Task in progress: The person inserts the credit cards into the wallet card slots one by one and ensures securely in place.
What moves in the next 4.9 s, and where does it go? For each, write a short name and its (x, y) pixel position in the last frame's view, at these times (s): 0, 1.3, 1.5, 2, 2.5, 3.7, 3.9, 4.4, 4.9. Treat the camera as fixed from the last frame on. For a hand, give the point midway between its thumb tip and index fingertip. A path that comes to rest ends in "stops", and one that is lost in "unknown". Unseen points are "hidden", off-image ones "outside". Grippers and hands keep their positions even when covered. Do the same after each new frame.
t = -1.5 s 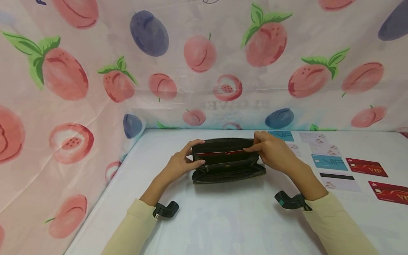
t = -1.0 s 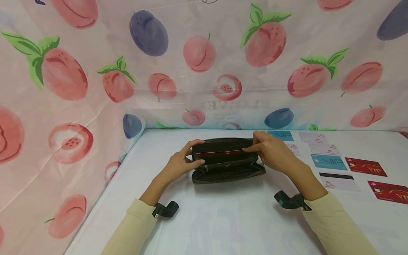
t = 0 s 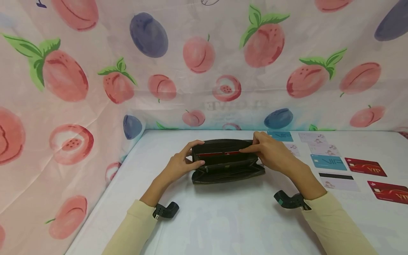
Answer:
pale lilac floral card: (290, 150) (290, 150) (290, 150) (290, 150) (284, 150) (286, 149) (287, 148) (289, 147) (284, 136)
right hand: (249, 150) (244, 155) (245, 153) (282, 138) (288, 146) (288, 148) (288, 148) (293, 143) (290, 132)

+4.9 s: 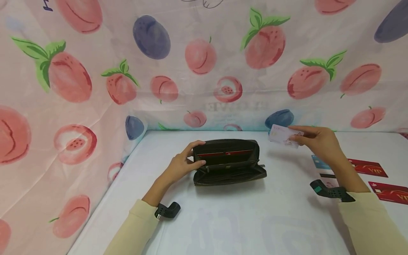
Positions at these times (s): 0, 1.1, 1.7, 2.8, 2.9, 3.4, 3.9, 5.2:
pale lilac floral card: (285, 136) (243, 132) (229, 137) (224, 145) (223, 145) (219, 146) (216, 147) (213, 148)
right hand: (291, 133) (250, 127) (234, 133) (228, 141) (227, 141) (224, 141) (225, 141) (220, 142)

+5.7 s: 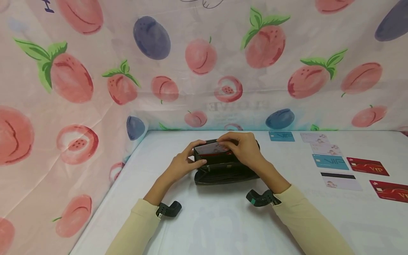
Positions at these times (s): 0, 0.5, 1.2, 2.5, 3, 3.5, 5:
right hand: (220, 142) (219, 143) (217, 146) (211, 156) (211, 157) (209, 157) (260, 128)

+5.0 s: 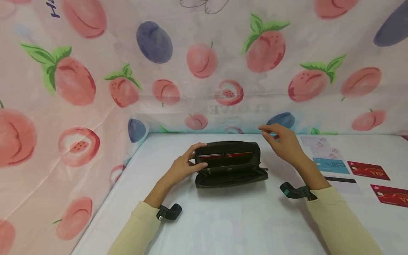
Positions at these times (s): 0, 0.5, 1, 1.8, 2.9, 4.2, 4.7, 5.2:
blue VIP card: hidden (281, 139) (281, 141) (282, 148) (284, 147) (273, 134) (265, 129) (253, 131)
right hand: (261, 131) (277, 140) (278, 146) (283, 145) (287, 148) (281, 130) (276, 130) (263, 132)

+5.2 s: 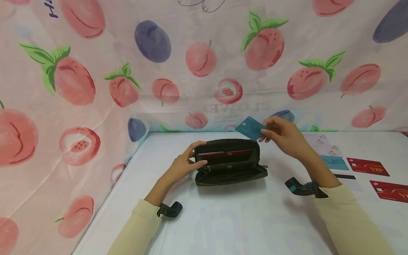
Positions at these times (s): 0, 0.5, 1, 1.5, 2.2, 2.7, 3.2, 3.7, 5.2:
blue VIP card: (252, 129) (243, 134) (241, 139) (240, 141) (241, 143) (241, 145) stops
right hand: (263, 130) (254, 136) (253, 138) (252, 141) stops

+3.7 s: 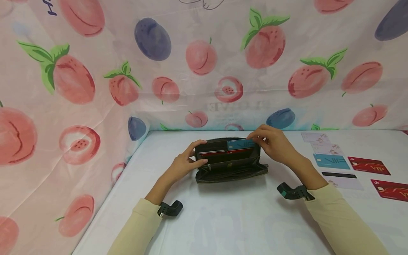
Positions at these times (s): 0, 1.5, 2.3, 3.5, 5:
right hand: (252, 140) (252, 143) (250, 145) (250, 144) (337, 161)

